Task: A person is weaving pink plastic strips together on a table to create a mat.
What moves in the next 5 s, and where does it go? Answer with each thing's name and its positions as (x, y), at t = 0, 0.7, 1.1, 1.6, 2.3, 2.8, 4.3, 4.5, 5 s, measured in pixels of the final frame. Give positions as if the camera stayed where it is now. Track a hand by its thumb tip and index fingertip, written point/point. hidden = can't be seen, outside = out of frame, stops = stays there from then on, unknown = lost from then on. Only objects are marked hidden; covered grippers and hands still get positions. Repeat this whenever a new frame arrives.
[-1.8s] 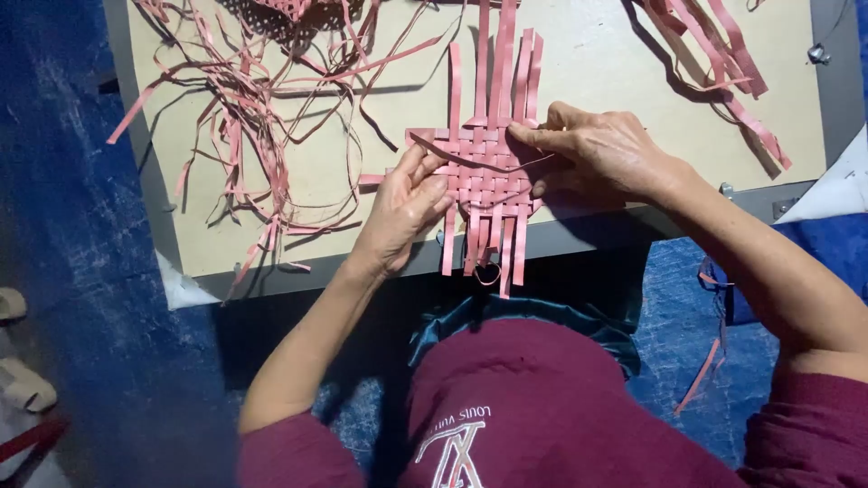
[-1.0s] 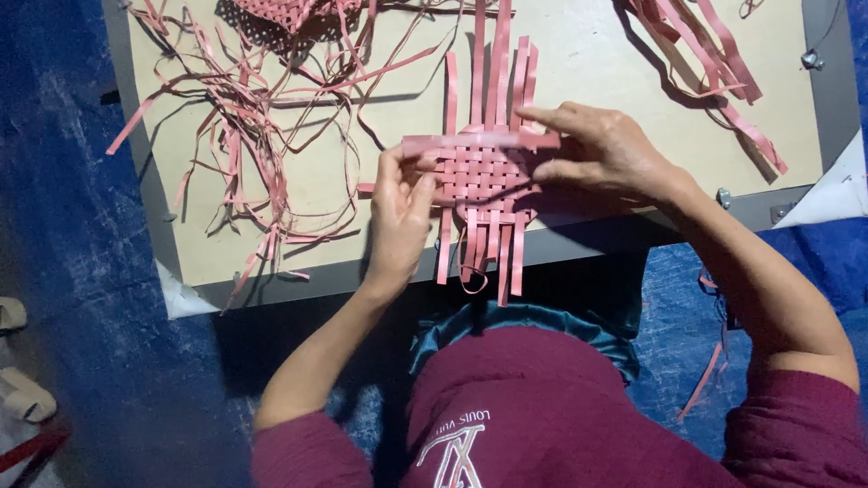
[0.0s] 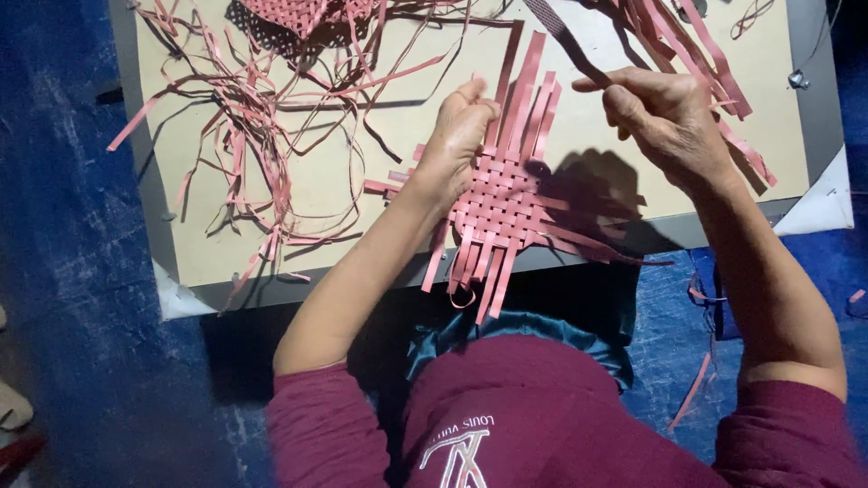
pink plastic strip: (568, 45) (511, 127) (509, 131) (504, 140) (502, 144) (517, 142) (512, 124) (500, 102) (510, 117)
left hand: (497, 119)/(477, 80) (492, 150)/(487, 94) (524, 187)/(494, 118) (524, 194)/(482, 121) (525, 194)/(479, 129) (530, 192)/(502, 112) (514, 132)/(506, 125) (496, 126)/(505, 125) (502, 125)/(497, 119)
right hand: (606, 90)/(579, 87) (545, 126)/(550, 132) (540, 137)/(540, 130) (529, 145)/(526, 139) (530, 158)/(529, 148) (586, 154)/(584, 140) (528, 47)/(542, 34) (517, 52)/(524, 47) (540, 102)/(540, 115)

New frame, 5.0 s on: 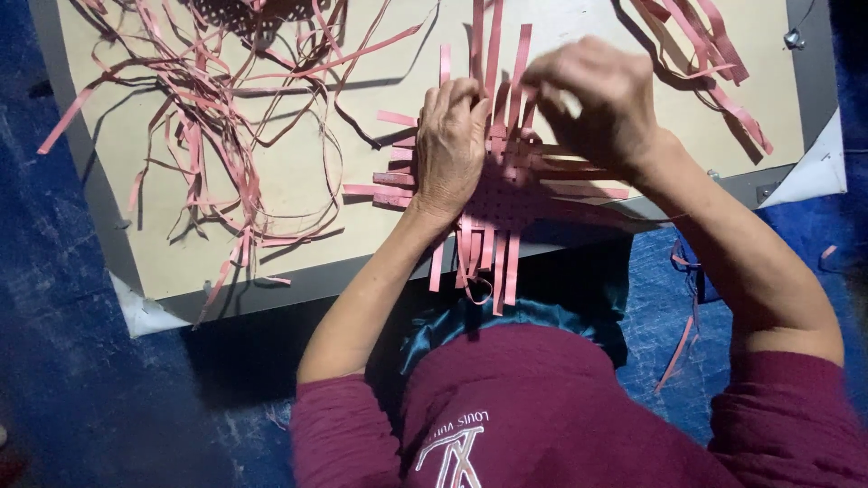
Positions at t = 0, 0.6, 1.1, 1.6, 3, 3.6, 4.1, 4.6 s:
pink woven mat with loose strip ends: (494, 182) (496, 184) (496, 187) (497, 184) (485, 184) (496, 158) stops
pink plastic strip: (500, 95) (508, 115) (508, 115) (506, 130) (515, 100) stops
left hand: (486, 102)/(480, 96) (512, 133)/(494, 80) (526, 183)/(491, 100) (527, 180)/(488, 112) (437, 200)/(406, 99) (456, 187)/(430, 114) (461, 186)/(451, 105) (444, 203)/(441, 115)
right hand: (529, 75)/(529, 90) (526, 108)/(525, 114) (533, 184)/(547, 87) (522, 169)/(549, 132) (501, 282)/(518, 196) (536, 224)/(526, 153) stops

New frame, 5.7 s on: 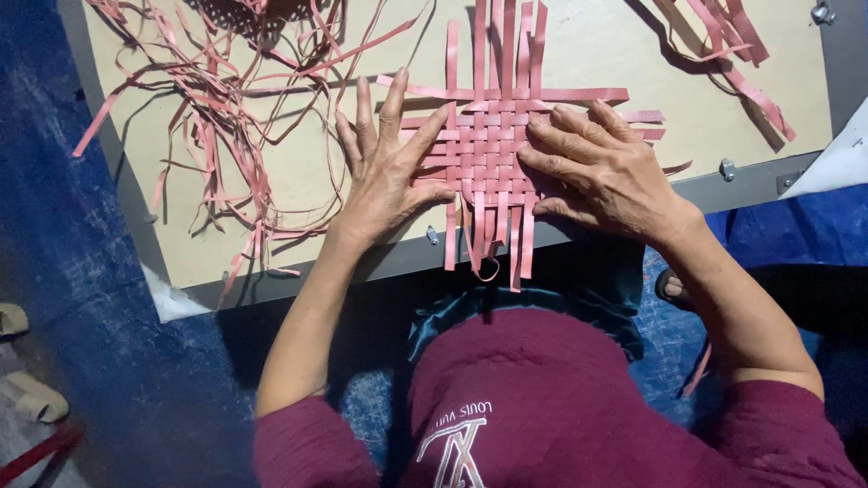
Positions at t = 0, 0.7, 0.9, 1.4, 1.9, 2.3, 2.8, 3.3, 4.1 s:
left hand: (465, 196)/(447, 104) (432, 146)/(448, 138) (423, 128)/(436, 122) (440, 117)/(430, 89) (443, 127)/(407, 76) (438, 166)/(430, 136) (432, 148)/(431, 122) (460, 185)/(455, 123) (488, 166)/(473, 84)

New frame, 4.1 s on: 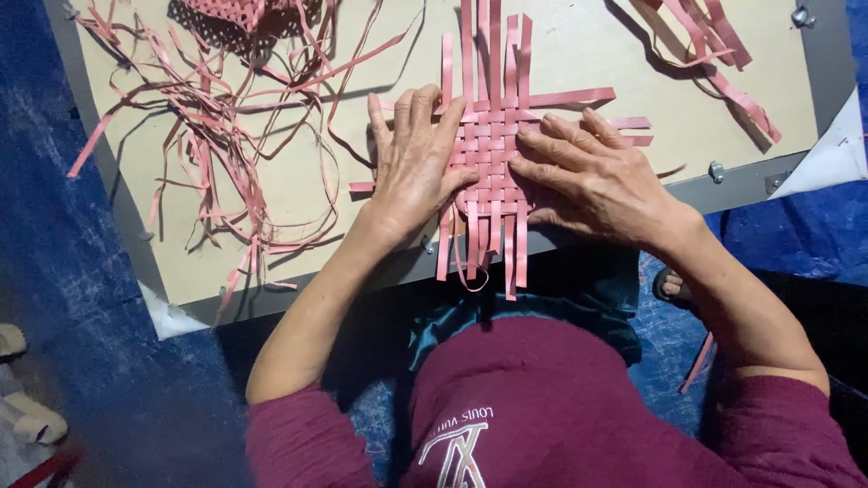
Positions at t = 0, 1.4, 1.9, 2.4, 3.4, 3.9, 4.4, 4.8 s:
pink woven mat with loose strip ends: (487, 159) (482, 161) (456, 180) (482, 189) (511, 152) (502, 156) stops
pink plastic strip: (492, 104) (481, 109) (458, 173) (439, 228) (462, 162) stops
pink plastic strip: hidden hidden (666, 9) (733, 66) (536, 29) (505, 155) (525, 174) (528, 174)
left hand: (482, 175)/(463, 96) (467, 188)/(466, 115) (441, 192)/(404, 152) (468, 134)/(457, 88) (448, 101)/(446, 53) (452, 196)/(447, 133) (470, 196)/(453, 123) (471, 197)/(454, 123)
right hand: (530, 223)/(510, 158) (526, 175)/(517, 113) outside outside (619, 82)/(586, 71) (558, 165)/(549, 133) (556, 178)/(536, 134) (556, 177)/(530, 134)

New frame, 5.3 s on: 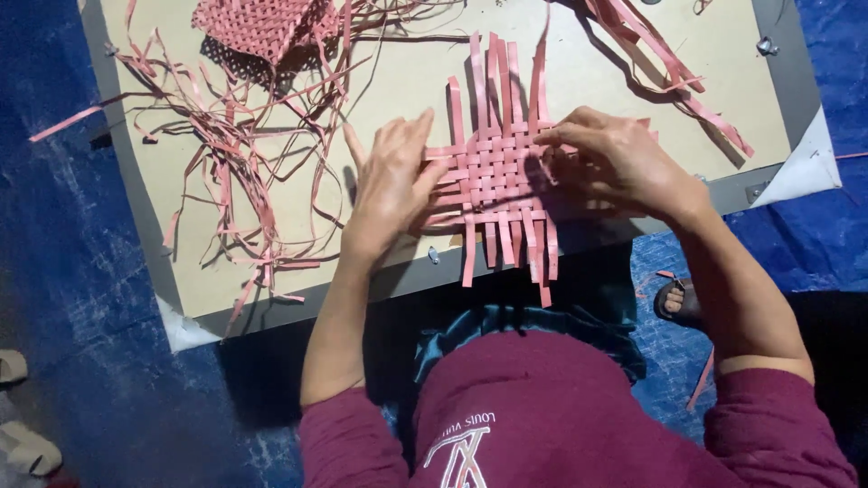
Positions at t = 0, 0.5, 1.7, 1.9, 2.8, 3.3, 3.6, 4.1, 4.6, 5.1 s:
pink woven mat with loose strip ends: (502, 174) (526, 168) (528, 162) (528, 163) (536, 162) stops
pink plastic strip: (464, 180) (489, 182) (499, 202) stops
pink plastic strip: (532, 152) (590, 37) (531, 106) (533, 108) (502, 72) (469, 76) (464, 79) (523, 93) (529, 103) (531, 106)
left hand: (448, 175)/(433, 116) (466, 131)/(468, 93) (502, 124)/(514, 92) (522, 120)/(521, 87) (502, 98)/(492, 114) (488, 95)/(482, 92) (478, 103)/(452, 79) (499, 119)/(501, 90) (523, 134)/(500, 103) (553, 146)/(503, 108)
right hand: (558, 184)/(541, 151) (640, 61)/(630, 68) (563, 87)/(556, 86) (565, 96)/(560, 85) outside/(546, 18) (518, 29)/(521, 37) (497, 49)/(499, 51) (531, 93)/(526, 63) (548, 120)/(544, 87) (555, 140)/(554, 89)

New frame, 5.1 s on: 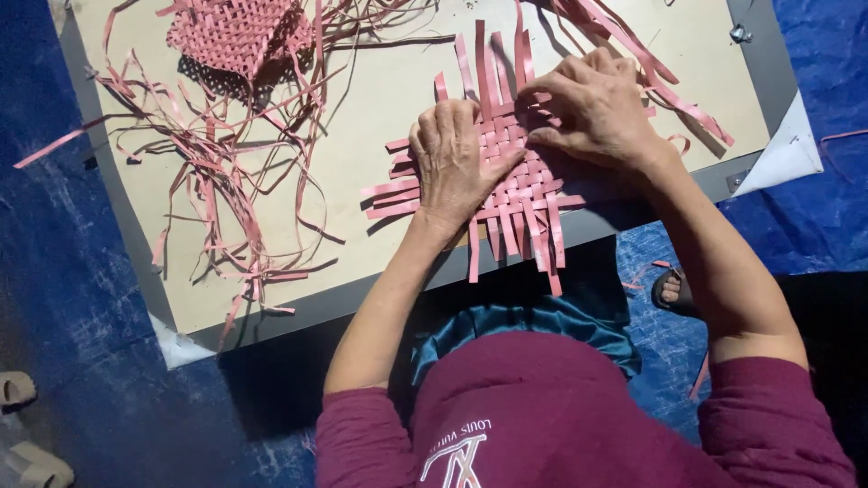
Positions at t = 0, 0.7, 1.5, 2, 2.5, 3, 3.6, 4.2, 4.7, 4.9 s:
pink woven mat with loose strip ends: (509, 163) (508, 166) (511, 169) (526, 164) (523, 161) (522, 161) (526, 164) (516, 166) stops
pink plastic strip: (502, 110) (498, 116) (496, 123) (524, 113) (521, 100) (505, 102) (510, 100) (509, 111) stops
left hand: (526, 149)/(474, 114) (524, 148)/(473, 112) (522, 152)/(474, 111) (515, 121)/(511, 97) (515, 104)/(505, 103) (494, 111)/(502, 92) (505, 103)/(504, 107) (532, 149)/(495, 106) (532, 147)/(495, 113) (531, 147)/(497, 115)
right hand: (529, 142)/(524, 91) (528, 145)/(516, 103) (549, 142)/(517, 98) (602, 117)/(588, 86) (542, 44)/(507, 39) (503, 31)/(507, 9) (521, 79)/(521, 87) (537, 133)/(525, 95) stops

